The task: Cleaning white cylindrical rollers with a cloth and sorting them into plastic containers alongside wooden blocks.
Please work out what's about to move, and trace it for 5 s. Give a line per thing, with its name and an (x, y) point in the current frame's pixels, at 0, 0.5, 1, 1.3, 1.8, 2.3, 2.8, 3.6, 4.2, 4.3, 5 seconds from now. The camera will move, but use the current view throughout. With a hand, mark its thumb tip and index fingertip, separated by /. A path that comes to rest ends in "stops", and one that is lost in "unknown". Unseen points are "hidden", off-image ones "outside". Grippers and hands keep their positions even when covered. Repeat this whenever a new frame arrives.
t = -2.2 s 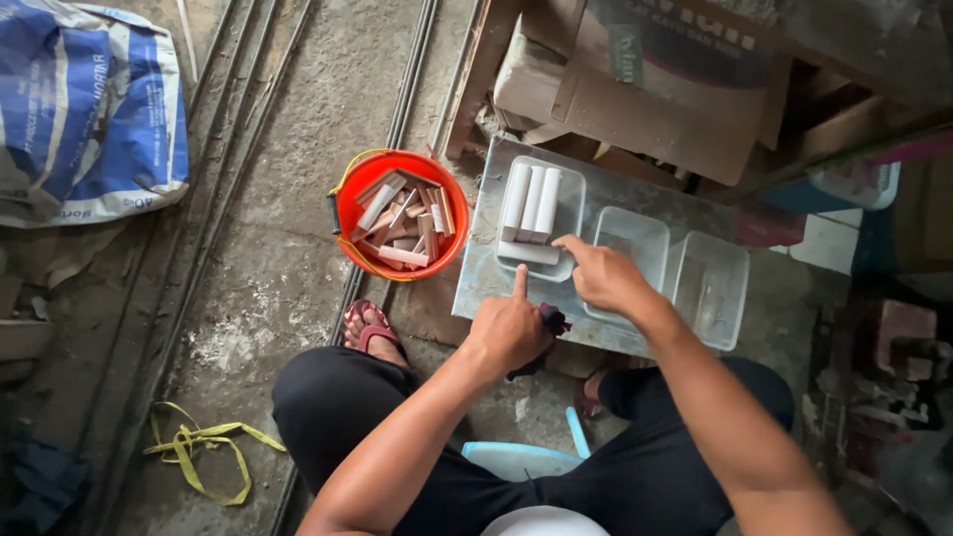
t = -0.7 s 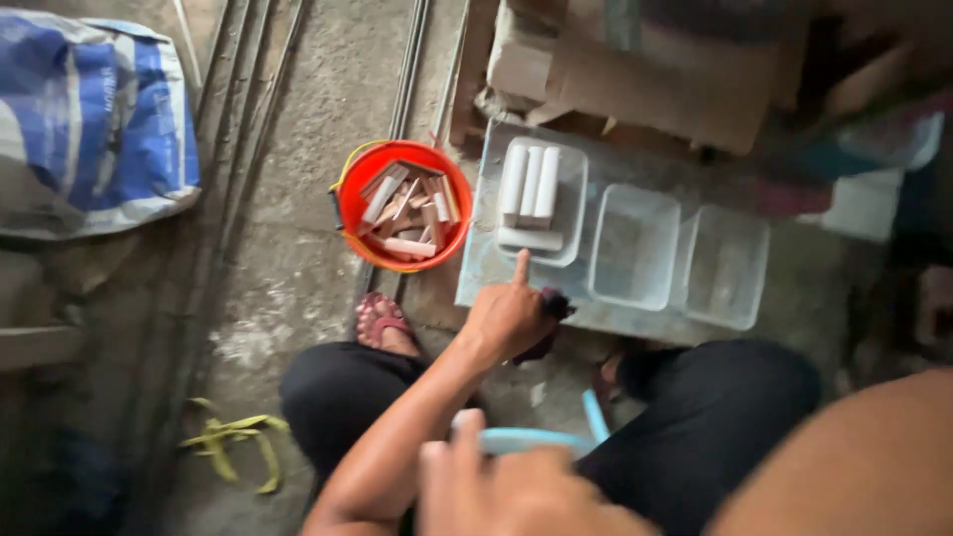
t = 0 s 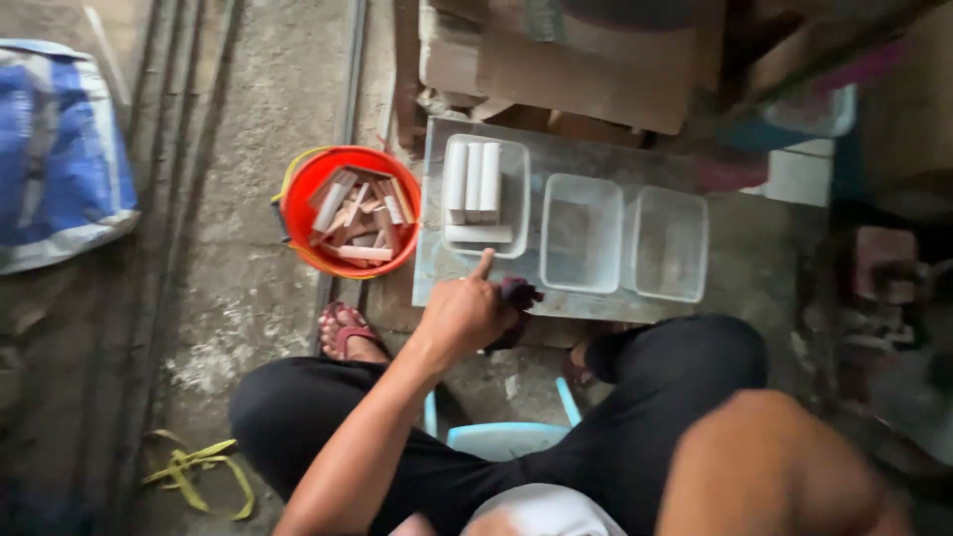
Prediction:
dark maroon and black cloth: (515, 302) (511, 280) (518, 311) (519, 328) (516, 329) (515, 330) (513, 325) (530, 284) (476, 320) stops
white roller piece: (331, 205) (331, 205) (331, 205) (331, 205) (339, 193) (340, 188) (344, 188) (367, 214) (472, 264) (477, 266) (480, 266)
left hand: (518, 314)/(491, 307) (485, 262)/(480, 276) (345, 217)/(321, 213) (341, 207)/(315, 195) (344, 206)/(322, 198) (345, 203)/(328, 195) (348, 203)/(337, 198) (353, 174)/(376, 156) (438, 235)/(488, 214) (424, 236)/(493, 217) (414, 240)/(500, 221)
right hand: (565, 360)/(552, 306) (533, 299)/(504, 249) (570, 322)/(506, 287) (564, 337)/(505, 302) (558, 335)/(505, 301) (560, 336)/(506, 302) (558, 330)/(505, 298) (532, 304)/(515, 253) (472, 344)/(472, 305) (470, 337)/(465, 303) (457, 326)/(467, 314)

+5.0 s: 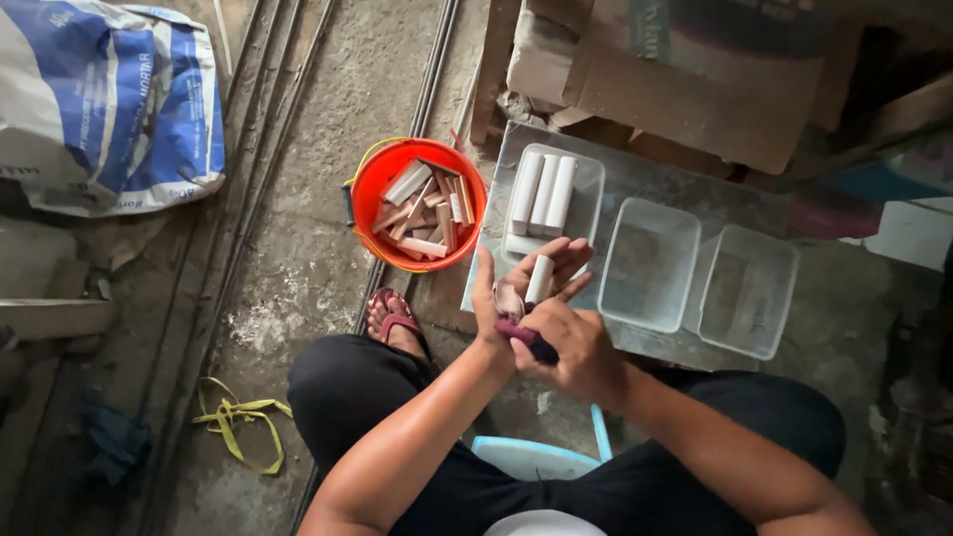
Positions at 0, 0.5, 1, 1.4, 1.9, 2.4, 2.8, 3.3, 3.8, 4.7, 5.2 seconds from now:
dark maroon and black cloth: (524, 333) (521, 338) (609, 283) (620, 314) (636, 331) (623, 297) (600, 279) (670, 304) (661, 304) (656, 301) (602, 262)
white roller piece: (539, 281) (533, 282) (538, 301) (545, 303) (565, 290) (558, 266) (551, 252) (537, 251) (535, 252) (534, 250) (535, 244)
left hand: (476, 245)/(568, 238) (472, 245)/(562, 235) (524, 258)/(570, 242) (550, 283)/(571, 242) (552, 282)/(560, 261) (515, 242)/(516, 227) (462, 216)/(451, 192) (440, 208)/(428, 183) (438, 204)/(429, 180) (415, 158)/(407, 157) (410, 198)/(395, 187)
right hand: (507, 342)/(519, 331) (504, 347)/(515, 334) (614, 234)/(615, 243) (589, 282)/(583, 243) (588, 297)/(583, 284) (598, 281)/(594, 260) (584, 266)/(588, 251) (571, 267)/(579, 262) (571, 256)/(579, 263) (571, 258)/(577, 264) (592, 252)/(600, 245)

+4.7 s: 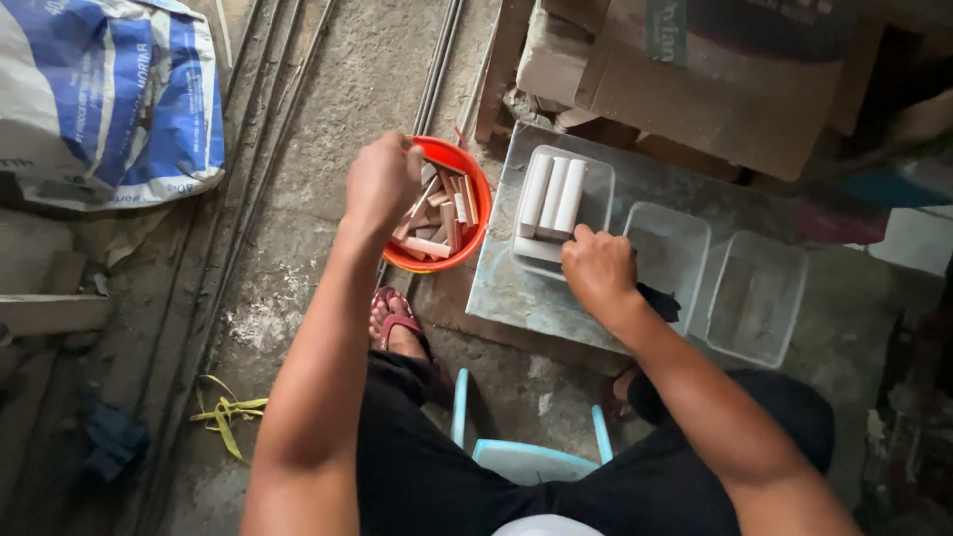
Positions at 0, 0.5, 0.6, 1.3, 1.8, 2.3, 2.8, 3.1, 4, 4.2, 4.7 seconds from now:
dark maroon and black cloth: (660, 304) (608, 265) (628, 265) (658, 271) (619, 324) (608, 325) (629, 251) (608, 261) (584, 275) (575, 274) (559, 306)
white roller piece: (410, 178) (410, 178) (410, 178) (410, 155) (606, 249) (586, 267) (563, 256) (548, 278) (536, 288) (542, 288) (538, 300)
left hand: (420, 155)/(412, 153) (412, 194)/(397, 182) (411, 193)/(398, 184) (407, 167)/(400, 167) (581, 267)/(581, 252) (591, 273)/(578, 270) (568, 261)/(578, 237) (556, 269)/(580, 240) (495, 262)/(574, 240) (505, 257)/(572, 230) (504, 257)/(580, 228)
right hand: (575, 259)/(581, 265) (598, 254)/(606, 247) (612, 242)/(620, 235) (664, 211)/(653, 199) (633, 241)/(598, 245) (611, 260)/(590, 259) (627, 251)/(657, 205) (600, 264)/(636, 222) (567, 296)/(581, 251) (558, 305)/(571, 256) (542, 330)/(554, 278)

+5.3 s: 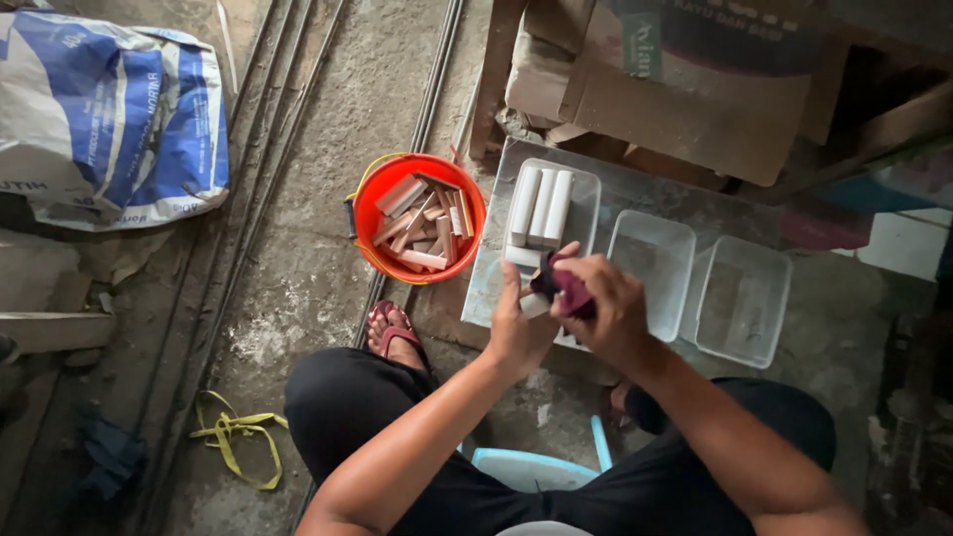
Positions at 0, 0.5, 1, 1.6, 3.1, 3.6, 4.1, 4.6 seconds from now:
dark maroon and black cloth: (566, 286) (535, 317) (551, 300) (588, 269) (593, 300) (569, 324) (561, 334) (540, 309)
white roller piece: (535, 304) (555, 280) (521, 287) (519, 273) (560, 276) (564, 284) (561, 297) (569, 273)
left hand: (498, 260)/(571, 240) (493, 253)/(560, 236) (478, 249)/(563, 233) (486, 248)/(539, 221) (553, 272)/(567, 228) (553, 278)/(565, 278) (535, 256)/(581, 265) (519, 230)/(549, 256)
right hand: (548, 305)/(551, 274) (521, 342)/(520, 305) (538, 340)/(539, 293) (576, 292)/(581, 255) (617, 250)/(599, 233) (609, 283)/(594, 232) (583, 303)/(577, 290) (597, 287)/(583, 267)

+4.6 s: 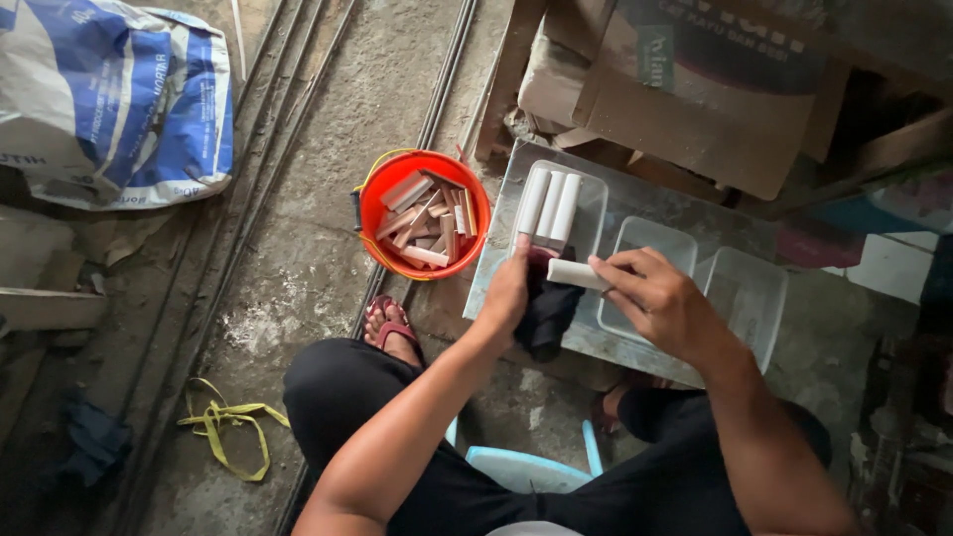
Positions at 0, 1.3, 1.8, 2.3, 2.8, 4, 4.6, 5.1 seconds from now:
dark maroon and black cloth: (546, 310) (442, 221) (442, 221) (439, 220) (527, 236) (713, 233) (693, 240) (656, 257)
white roller piece: (578, 275) (537, 257) (539, 256) (541, 255) hidden (543, 253) stops
white roller piece: (405, 191) (405, 191) (405, 191) (405, 191) (405, 191) (405, 191) (412, 163) (572, 258)
left hand: (530, 230)/(557, 258) (395, 180)/(427, 177) (391, 178)/(421, 175) (387, 172)/(418, 174) (494, 212)/(515, 206) (405, 202)/(403, 199) (420, 173)/(417, 176) (585, 255)/(587, 258)
right hand: (605, 290)/(591, 269) (561, 275)/(562, 261) (565, 274)/(566, 257) (565, 272)/(568, 256) (552, 306)/(595, 208) (698, 236)/(715, 207) (674, 247)/(696, 219) (635, 275)/(658, 238)

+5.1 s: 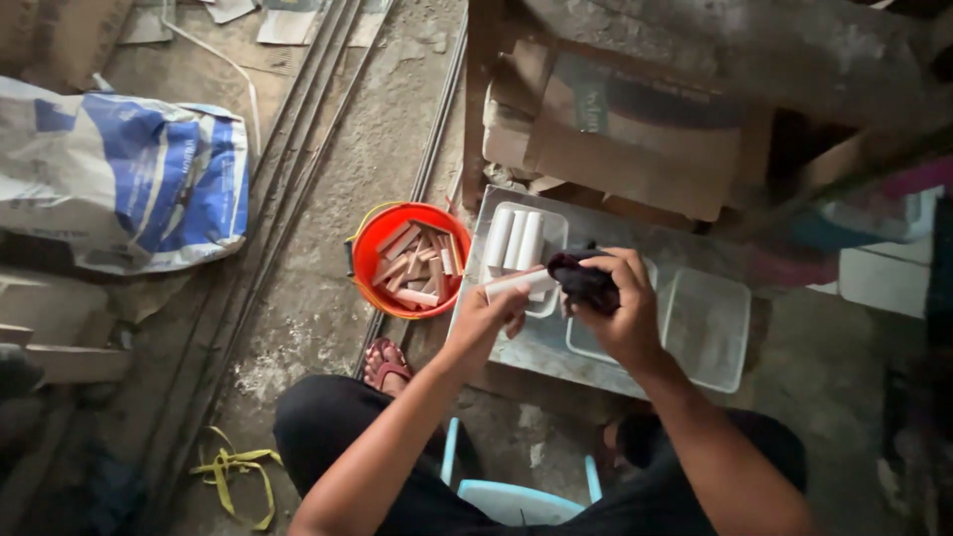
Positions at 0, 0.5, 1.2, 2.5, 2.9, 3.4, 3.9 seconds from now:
dark maroon and black cloth: (585, 280) (565, 283) (555, 289) (557, 278) (557, 283) (577, 283) (561, 291)
white roller piece: (517, 286) (518, 296) (512, 305) (520, 305) (519, 309) (514, 290) (537, 307)
left hand: (527, 283)/(531, 286) (500, 274)/(544, 263) (504, 276)/(541, 262) (484, 281)/(534, 259) (487, 278)/(539, 259) (466, 263)/(532, 257) (522, 283)/(546, 309)
right hand: (570, 297)/(586, 263) (559, 300)/(551, 268) (541, 307)/(540, 292) (542, 306)/(542, 298) (546, 305)/(545, 298) (577, 272)/(573, 259) (560, 286)/(561, 261)

